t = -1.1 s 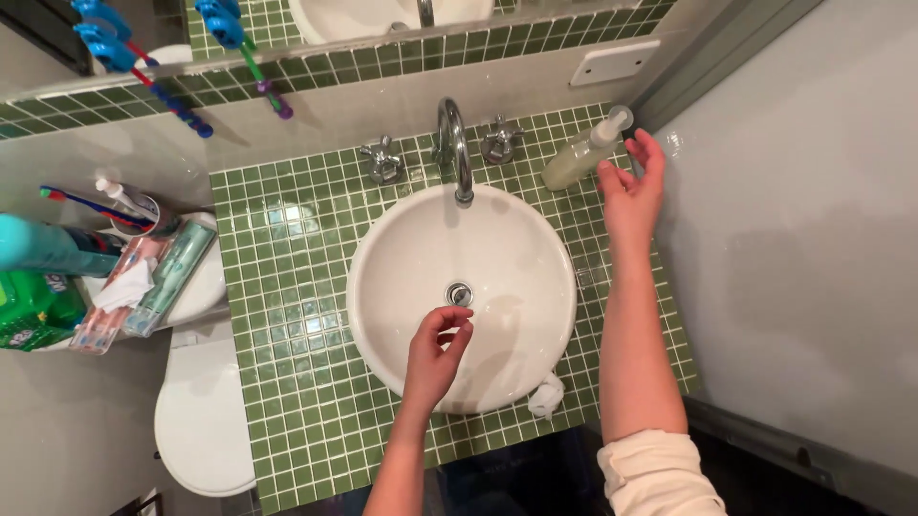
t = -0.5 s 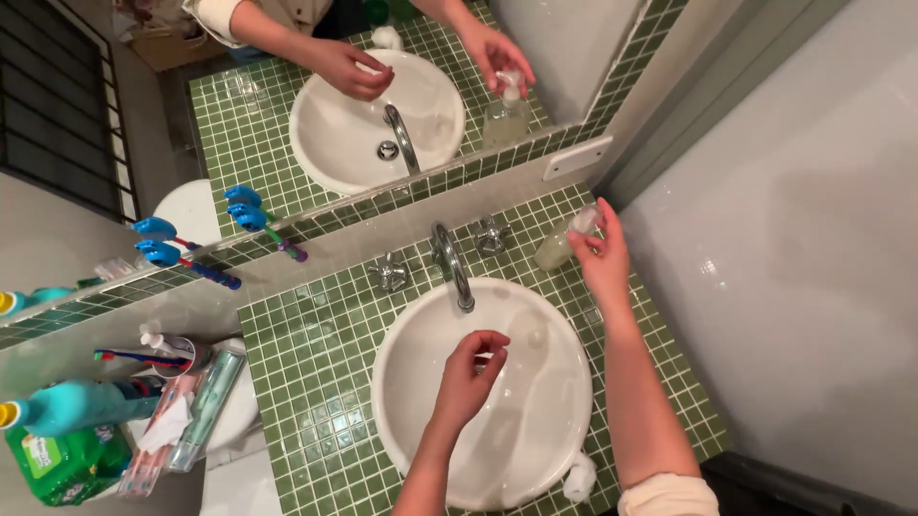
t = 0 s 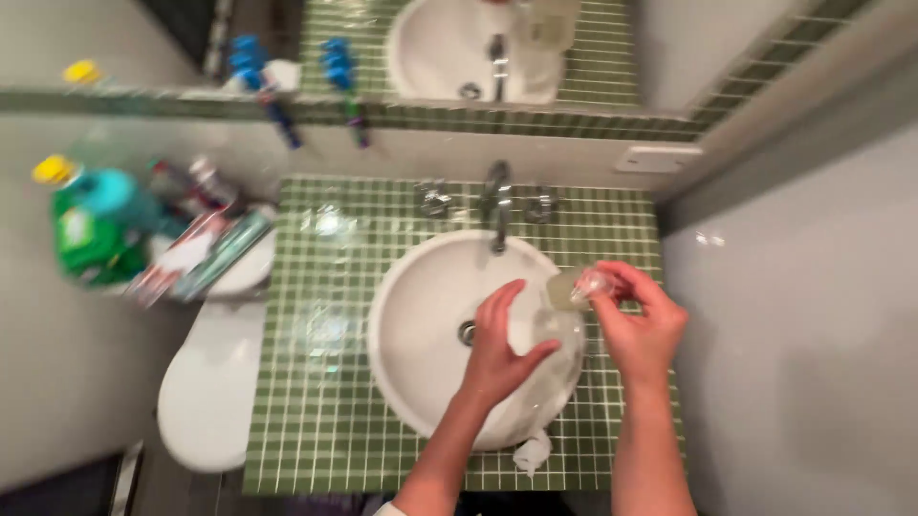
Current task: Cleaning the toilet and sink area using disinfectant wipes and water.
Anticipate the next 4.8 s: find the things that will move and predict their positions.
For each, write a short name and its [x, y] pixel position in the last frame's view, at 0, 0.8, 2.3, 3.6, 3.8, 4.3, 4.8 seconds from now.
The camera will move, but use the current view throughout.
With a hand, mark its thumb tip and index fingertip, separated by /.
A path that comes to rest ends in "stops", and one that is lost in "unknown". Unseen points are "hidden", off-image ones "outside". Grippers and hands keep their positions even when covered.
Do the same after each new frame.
clear soap pump bottle: [575, 288] [113, 340] [34, 222] stops
crumpled white wipe: [532, 453] hidden hidden [535, 448] [499, 416] [475, 352] [483, 319]
left hand: [552, 340]/[517, 284] [108, 351]/[61, 321] [26, 234]/outside [442, 390]/[443, 375] [478, 420]/[474, 399] [453, 345]/[456, 349] [491, 340]/[466, 300]
right hand: [582, 278]/[600, 263] [35, 336]/[5, 306] [68, 264]/[64, 241] [543, 468]/[539, 443] [534, 428]/[535, 407] [504, 356]/[496, 350] [509, 330]/[499, 324]

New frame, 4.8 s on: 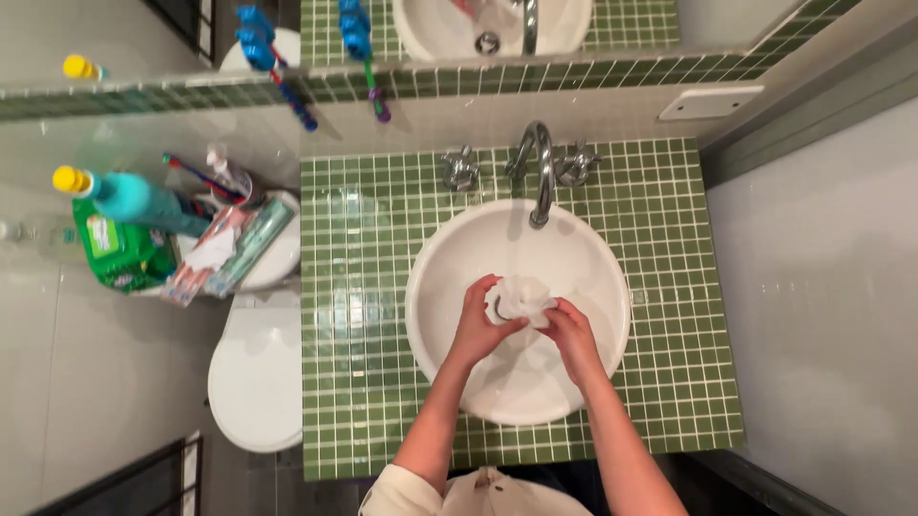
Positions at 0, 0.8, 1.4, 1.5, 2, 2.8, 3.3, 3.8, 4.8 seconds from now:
crumpled white wipe: [522, 300] [526, 264] [532, 243] [531, 241] [512, 234] [518, 253] [519, 237] [518, 263] [514, 254]
left hand: [532, 321]/[500, 280] [516, 243]/[513, 240] [524, 231]/[521, 231] [524, 228]/[522, 229] [527, 234]/[513, 226] [507, 248]/[510, 243] [506, 236]/[516, 250] [504, 238]/[509, 239] [510, 235]/[510, 233]
right hand: [547, 306]/[536, 301] [578, 189]/[590, 159] [579, 167]/[567, 150] [580, 165]/[566, 151] [527, 226]/[528, 218] [526, 239]/[523, 228] [522, 246]/[519, 248] stops

